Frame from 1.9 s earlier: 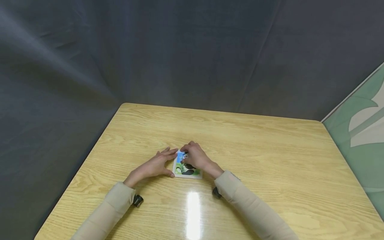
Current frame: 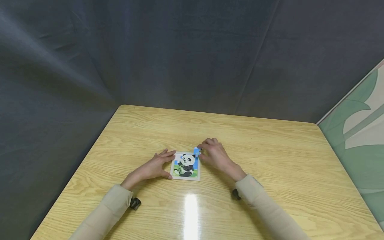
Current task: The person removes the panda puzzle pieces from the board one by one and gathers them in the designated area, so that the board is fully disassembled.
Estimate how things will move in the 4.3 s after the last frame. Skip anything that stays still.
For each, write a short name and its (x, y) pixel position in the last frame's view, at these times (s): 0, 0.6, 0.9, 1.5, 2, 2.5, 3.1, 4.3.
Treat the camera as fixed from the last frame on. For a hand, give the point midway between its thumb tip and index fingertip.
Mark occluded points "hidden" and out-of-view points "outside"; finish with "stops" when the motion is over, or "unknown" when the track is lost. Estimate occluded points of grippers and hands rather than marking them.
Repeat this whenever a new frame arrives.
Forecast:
blue sky corner puzzle piece: (197, 151) (208, 151) (210, 151) (218, 153) (215, 153) (211, 152) stops
right hand: (203, 153) (215, 153) (217, 153) (225, 154) (221, 154) (216, 153) (217, 150) (213, 148)

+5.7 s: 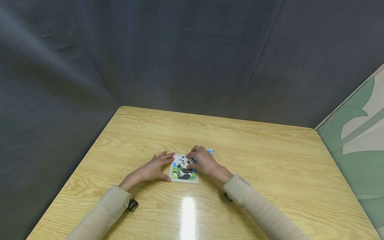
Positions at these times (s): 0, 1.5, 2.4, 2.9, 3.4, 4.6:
white panda forehead puzzle piece: (186, 160) (186, 160) (186, 159) (185, 159) (184, 158) (205, 151)
right hand: (191, 162) (190, 162) (189, 161) (189, 161) (189, 158) (211, 152)

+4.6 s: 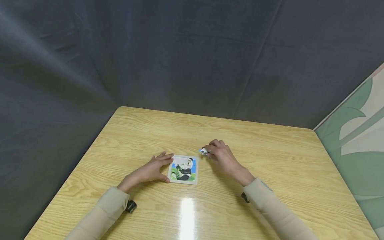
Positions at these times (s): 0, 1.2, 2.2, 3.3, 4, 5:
white panda forehead puzzle piece: (204, 151) (226, 151) (229, 153) stops
right hand: (210, 152) (234, 152) stops

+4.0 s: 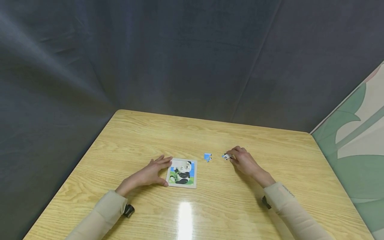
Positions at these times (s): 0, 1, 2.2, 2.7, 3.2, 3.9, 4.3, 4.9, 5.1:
right hand: (233, 157) (233, 156) (216, 157) (205, 161) (198, 164) (195, 166) stops

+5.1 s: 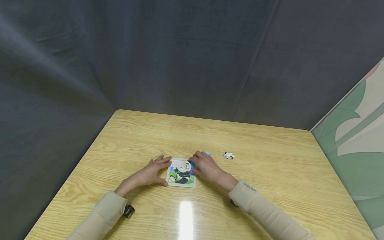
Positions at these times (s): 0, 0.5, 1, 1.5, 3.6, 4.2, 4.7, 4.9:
panda ear and sky puzzle piece: (191, 165) (190, 165) (190, 164) (190, 164) (222, 154) (231, 154) (238, 155) (241, 155)
right hand: (194, 167) (194, 165) (195, 165) (195, 164) (228, 154) (238, 155) (245, 155) (247, 155)

